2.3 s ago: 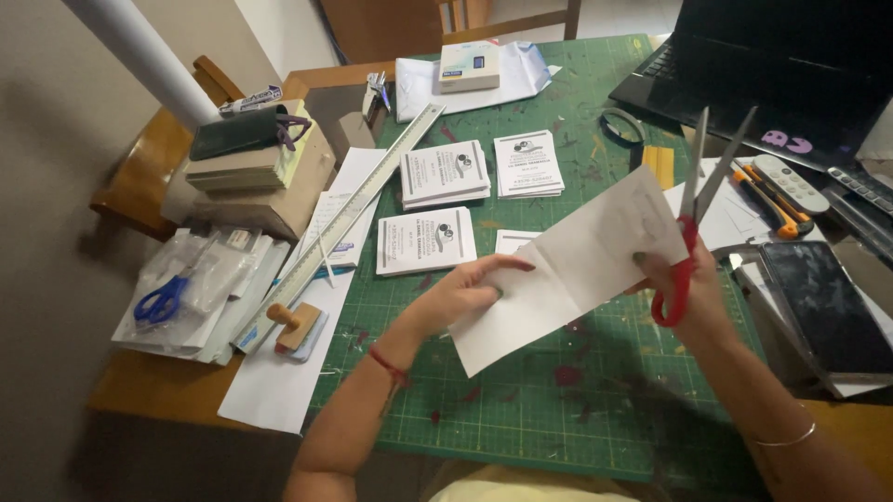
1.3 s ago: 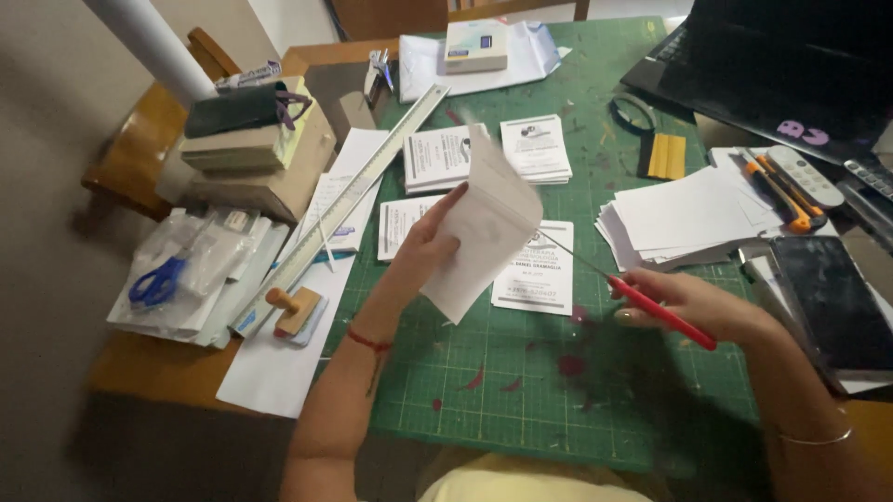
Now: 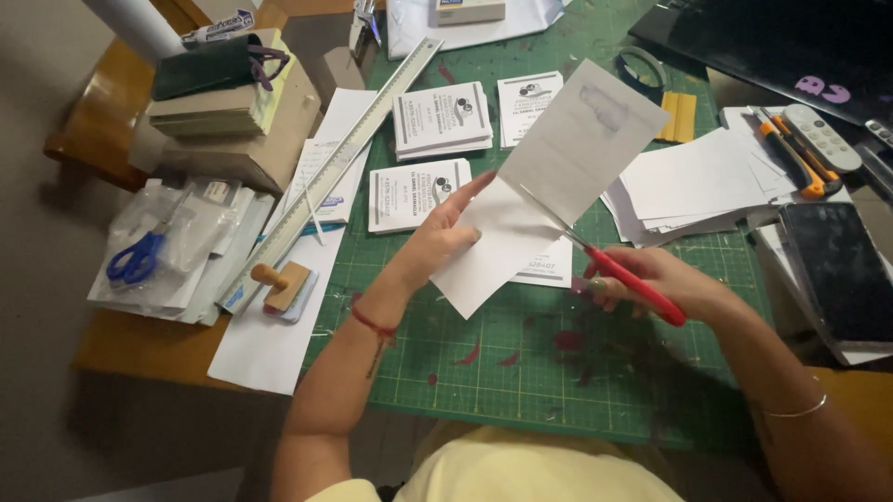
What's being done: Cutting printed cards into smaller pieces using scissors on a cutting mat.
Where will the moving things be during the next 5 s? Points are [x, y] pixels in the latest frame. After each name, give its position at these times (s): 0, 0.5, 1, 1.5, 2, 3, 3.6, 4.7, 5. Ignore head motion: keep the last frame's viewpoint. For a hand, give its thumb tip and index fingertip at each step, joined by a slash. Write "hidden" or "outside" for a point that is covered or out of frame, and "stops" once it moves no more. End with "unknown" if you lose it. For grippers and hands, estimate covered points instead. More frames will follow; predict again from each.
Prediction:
red-handled scissors: [593, 252] [592, 253] [592, 252] [590, 250] [591, 249] [589, 260] [588, 261] [583, 280] [585, 282]
printed paper card: [537, 202] [540, 207] [541, 205] [543, 203] [541, 204] [515, 252] [523, 257] [499, 232] [552, 223]
left hand: [472, 249]/[495, 175] [478, 252]/[503, 176] [480, 253]/[504, 177] [482, 247]/[500, 180] [485, 242]/[498, 181] [492, 222]/[508, 233] [505, 228]/[515, 246] [492, 188]/[499, 190] [555, 187]/[559, 193]
right hand: [600, 284]/[593, 283] [598, 284]/[590, 282] [595, 282]/[588, 280] [598, 283]/[596, 285] [599, 283]/[599, 284] [597, 290]/[598, 295] [589, 291]/[589, 297] [584, 303]/[593, 305] [582, 302]/[590, 302]

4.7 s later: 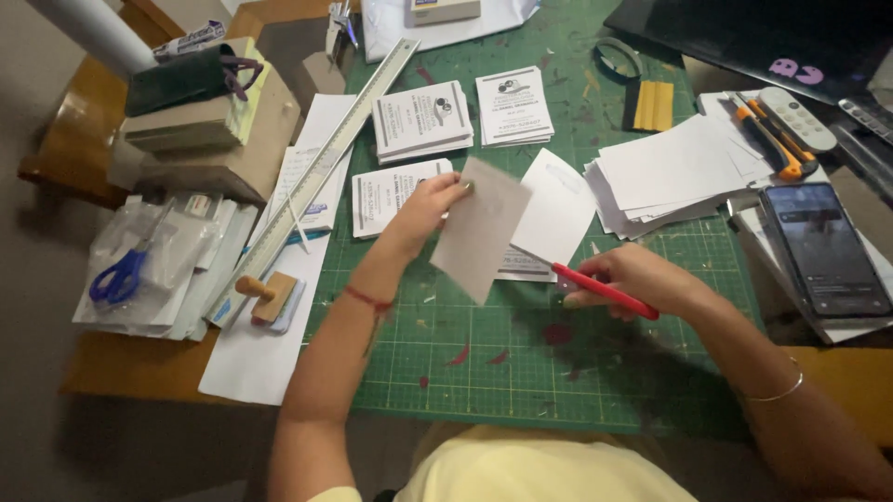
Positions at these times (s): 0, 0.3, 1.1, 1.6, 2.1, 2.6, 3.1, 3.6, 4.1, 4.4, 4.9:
red-handled scissors: [569, 275] [571, 277] [567, 289] [634, 291] [583, 253] [623, 218] [617, 219] [624, 201] [607, 217] [613, 217] [656, 210]
printed paper card: [484, 230] [536, 219] [703, 153] [673, 163] stops
printed paper card: [523, 266] [523, 266] [523, 266] [523, 266] [523, 266] [523, 266] [520, 234] [521, 229] [520, 206] [533, 213] [587, 218]
left hand: [474, 187]/[481, 188] [537, 183]/[542, 188] [668, 125]/[690, 110] [729, 276]/[758, 215] outside/[758, 475] [538, 278]/[540, 214] [535, 266]/[528, 207] [514, 213]/[514, 187] [530, 235]/[506, 185] [545, 250]/[533, 200] [559, 264]/[555, 196]
right hand: [571, 297]/[581, 299] [569, 297]/[578, 297] [570, 317]/[577, 301] [586, 293]/[601, 288] [590, 280]/[598, 280] [617, 252]/[626, 223] [608, 250]/[620, 223] [609, 233]/[619, 203] [581, 247]/[600, 191] [592, 235]/[611, 185] [636, 203]/[642, 191]

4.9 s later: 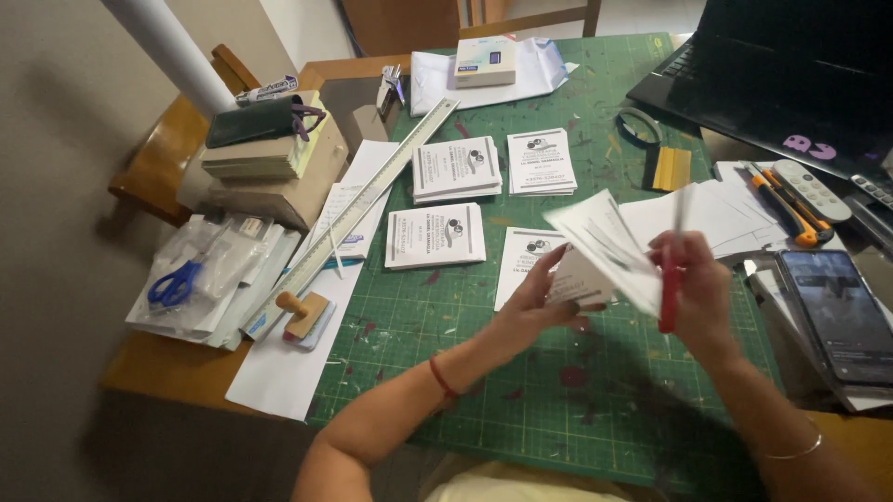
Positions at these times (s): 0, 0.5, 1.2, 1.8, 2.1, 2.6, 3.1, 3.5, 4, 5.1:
red-handled scissors: [671, 265] [660, 269] [637, 263] [618, 302] [608, 300] stops
printed paper card: [600, 258] [572, 300] [555, 239] [544, 247] [552, 252] [555, 254] [554, 252] [552, 253] [553, 258] [532, 291]
left hand: [576, 308]/[574, 245] [541, 269]/[557, 246] [516, 278]/[541, 219] [488, 271]/[519, 218] [497, 277]/[525, 222] [501, 280]/[531, 223] [499, 278]/[529, 221] [502, 278]/[526, 219] [504, 283]/[530, 222] [511, 288]/[542, 231]
right hand: [652, 258]/[657, 246] [632, 282]/[638, 257] [619, 285]/[612, 269] [622, 336]/[614, 317] [611, 333]/[605, 318] [608, 331]/[607, 322] [614, 327]/[610, 327] [619, 326]/[605, 308] stops

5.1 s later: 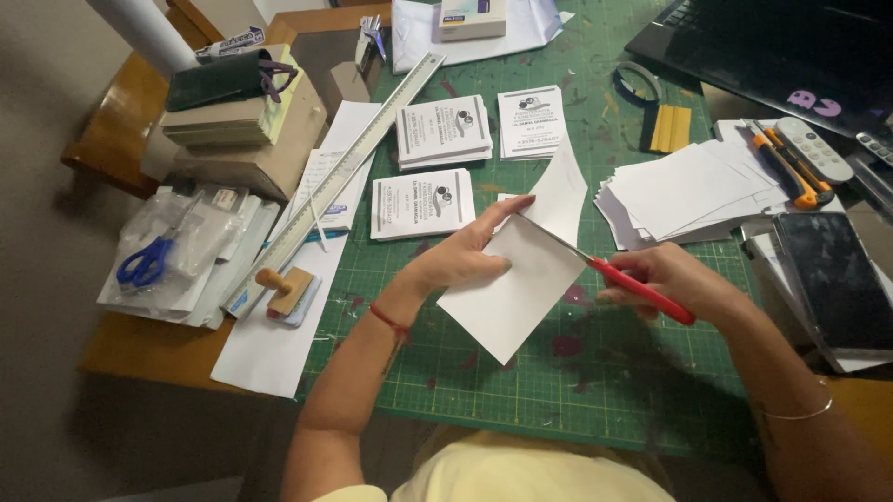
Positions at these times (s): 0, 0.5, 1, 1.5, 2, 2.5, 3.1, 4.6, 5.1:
red-handled scissors: [599, 265] [632, 246] [685, 198] [705, 202] [620, 230] outside [781, 187] [685, 223] [669, 222]
printed paper card: [523, 265] [506, 266] [544, 341] [551, 228] [593, 248] [699, 171] [720, 181] [702, 182] [702, 182]
printed paper card: [556, 279] [556, 279] [556, 279] [556, 279] [556, 279] [556, 279] [556, 279] [556, 279] [534, 241]
left hand: [502, 261]/[534, 199] [492, 246]/[512, 174] [535, 319]/[593, 275] [501, 223]/[476, 166] [558, 259]/[546, 212] [676, 149]/[685, 132] [687, 170]/[684, 149] [532, 288]/[550, 230] [533, 256]/[550, 228]
right hand: [607, 299]/[598, 285] [634, 272]/[618, 257] [645, 224]/[645, 201] [643, 232]/[662, 195] [596, 252]/[609, 223] [834, 171]/[866, 159] [754, 217]/[770, 193] [669, 247]/[658, 228] [657, 250]/[647, 230]

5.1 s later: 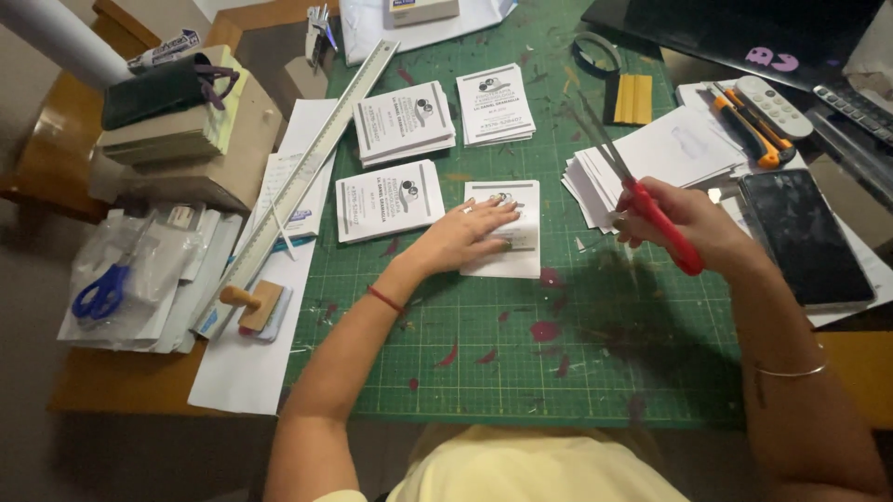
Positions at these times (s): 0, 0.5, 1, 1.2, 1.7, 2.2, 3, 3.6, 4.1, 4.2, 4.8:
red-handled scissors: [638, 195] [605, 213] [568, 244] [573, 250] [681, 185] [702, 157] [596, 238] [579, 241] stops
printed paper card: [504, 229] [539, 213] [518, 219] [536, 230] [531, 251] [523, 240] [482, 183] [513, 203] stops
left hand: [506, 243]/[521, 212] [491, 191]/[496, 165] [510, 227]/[523, 211] [492, 225]/[514, 217] [476, 249]/[520, 231] [474, 228]/[493, 214] [446, 205]/[448, 150] [474, 229]/[473, 163] stops
right hand: [629, 225]/[617, 205] [579, 244]/[586, 198] [578, 264]/[564, 233] [578, 278]/[560, 248] [643, 214]/[652, 166] [663, 193]/[674, 154] [604, 272]/[584, 250] [581, 263]/[575, 257] stops

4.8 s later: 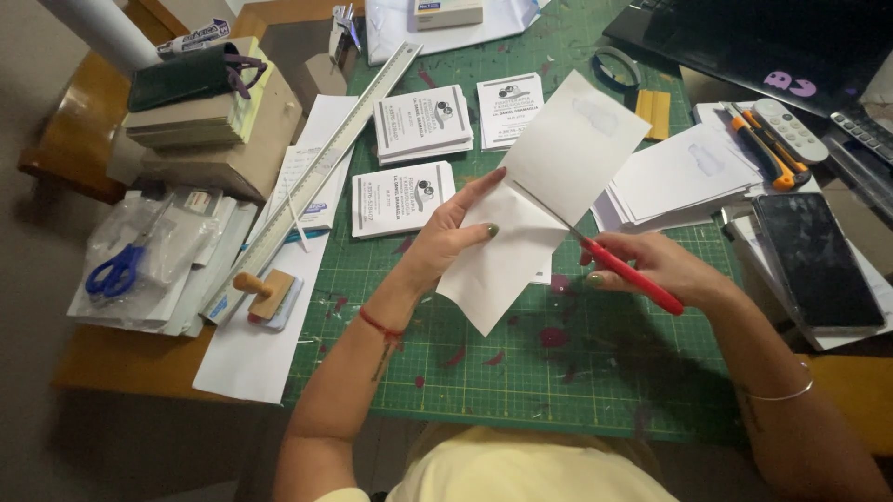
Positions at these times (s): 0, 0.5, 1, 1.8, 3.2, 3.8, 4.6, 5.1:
red-handled scissors: [592, 247] [592, 246] [591, 244] [589, 250] [583, 260] [649, 228] [631, 255] [628, 256]
printed paper card: [537, 205] [536, 206] [538, 205] [522, 221] [485, 289] [532, 220] stops
left hand: [494, 235]/[498, 169] [491, 233]/[495, 169] [491, 233]/[497, 170] [487, 207]/[500, 212] [488, 249]/[495, 259] [513, 174]/[518, 163] [519, 194]/[530, 174] [521, 187]/[526, 180]
right hand: [594, 274]/[585, 269] [595, 275]/[588, 273] [598, 276]/[593, 277] [596, 276]/[596, 280] [590, 284]/[590, 286] [649, 258]/[640, 239] [633, 281]/[634, 271] [631, 281]/[634, 271]

